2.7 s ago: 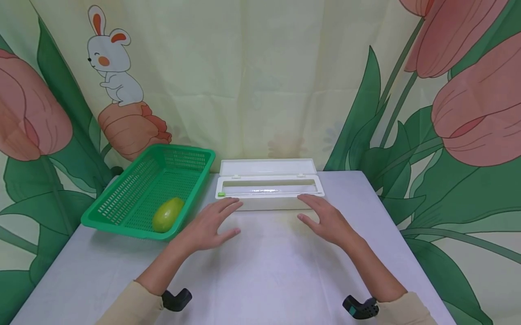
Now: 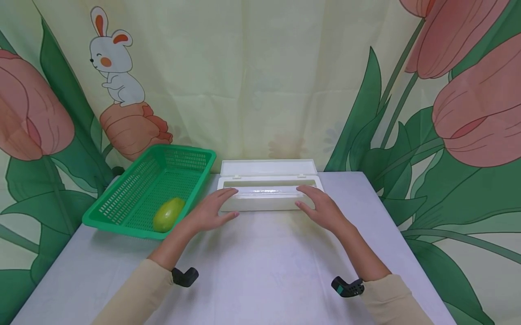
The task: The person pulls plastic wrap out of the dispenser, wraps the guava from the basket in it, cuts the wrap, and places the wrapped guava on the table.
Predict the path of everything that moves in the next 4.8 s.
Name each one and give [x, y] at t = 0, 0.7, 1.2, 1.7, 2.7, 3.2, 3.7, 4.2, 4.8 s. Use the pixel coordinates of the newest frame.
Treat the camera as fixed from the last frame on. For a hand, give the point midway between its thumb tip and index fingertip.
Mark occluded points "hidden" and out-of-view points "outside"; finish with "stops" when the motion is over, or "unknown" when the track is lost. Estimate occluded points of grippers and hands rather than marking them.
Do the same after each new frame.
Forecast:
left hand: [240, 202] [241, 200] [240, 199] [239, 199] [237, 199] [235, 195] [235, 193] [235, 192] [232, 188]

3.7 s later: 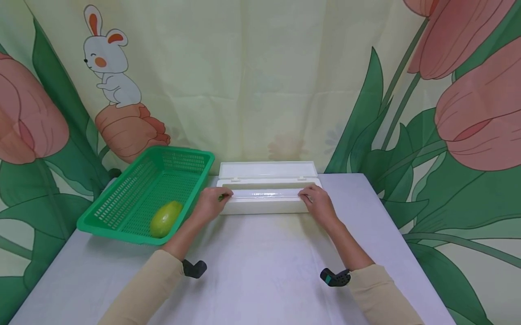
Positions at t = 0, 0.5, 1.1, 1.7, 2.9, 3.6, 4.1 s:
right hand: [303, 197] [303, 194] [304, 192] [305, 191] [310, 189] [313, 192] [315, 193]

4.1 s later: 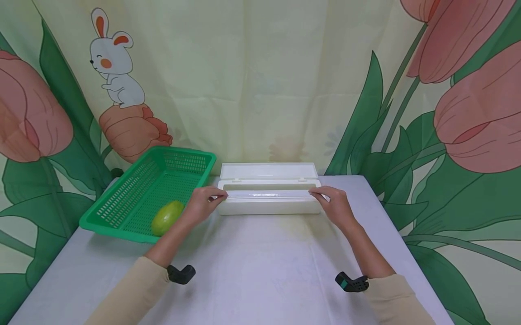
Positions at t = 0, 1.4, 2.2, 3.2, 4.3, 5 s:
left hand: [228, 198] [227, 199] [225, 199] [225, 201] [223, 204] [221, 206]
right hand: [315, 193] [321, 194] [324, 194] [329, 194] [334, 196] [338, 196]

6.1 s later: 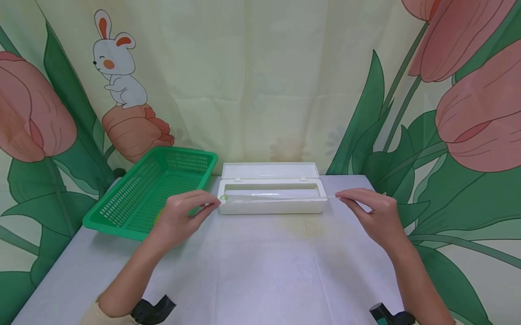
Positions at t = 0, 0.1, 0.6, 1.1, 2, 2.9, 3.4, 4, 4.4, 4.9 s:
clear plastic wrap: [276, 200] [276, 200] [276, 201] [277, 202] [277, 203] [278, 205] [278, 205] [280, 207] [281, 209] [282, 212]
left hand: [220, 208] [220, 209] [219, 210] [218, 211] [213, 213] [207, 215] [205, 215] [201, 218] [198, 221] [192, 225]
right hand: [345, 200] [346, 200] [346, 201] [351, 203] [357, 205] [366, 207] [372, 208] [380, 208] [388, 212] [397, 217]

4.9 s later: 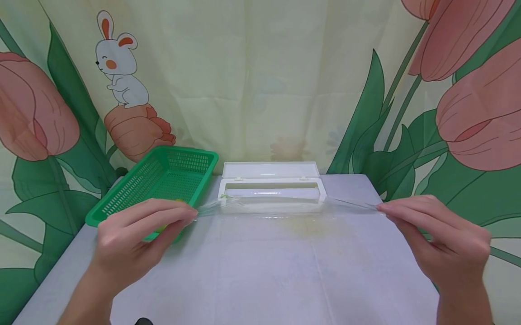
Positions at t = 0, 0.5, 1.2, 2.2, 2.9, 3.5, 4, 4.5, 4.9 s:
clear plastic wrap: [280, 209] [281, 212] [281, 210] [278, 215] [277, 220] [276, 227] [274, 233] [274, 239] [273, 247]
left hand: [191, 222] [187, 228] [196, 223] [216, 224] [218, 229] [223, 239] [224, 244] [223, 250] [221, 260]
right hand: [394, 214] [400, 218] [387, 214] [360, 217] [351, 222] [341, 229] [337, 233] [333, 245] [335, 250]

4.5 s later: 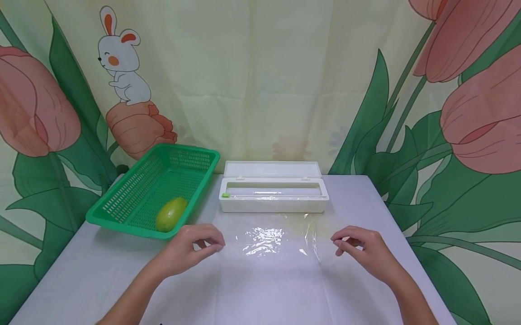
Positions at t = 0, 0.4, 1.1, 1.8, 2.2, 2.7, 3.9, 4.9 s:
clear plastic wrap: [275, 239] [275, 247] [272, 265] [272, 265] [272, 265] [270, 261] [270, 256] [271, 257]
left hand: [224, 249] [223, 260] [230, 238] [238, 230] [240, 230] [238, 233] [234, 238] [230, 255]
right hand: [335, 246] [337, 252] [325, 235] [314, 231] [309, 230] [307, 229] [310, 237] [314, 260]

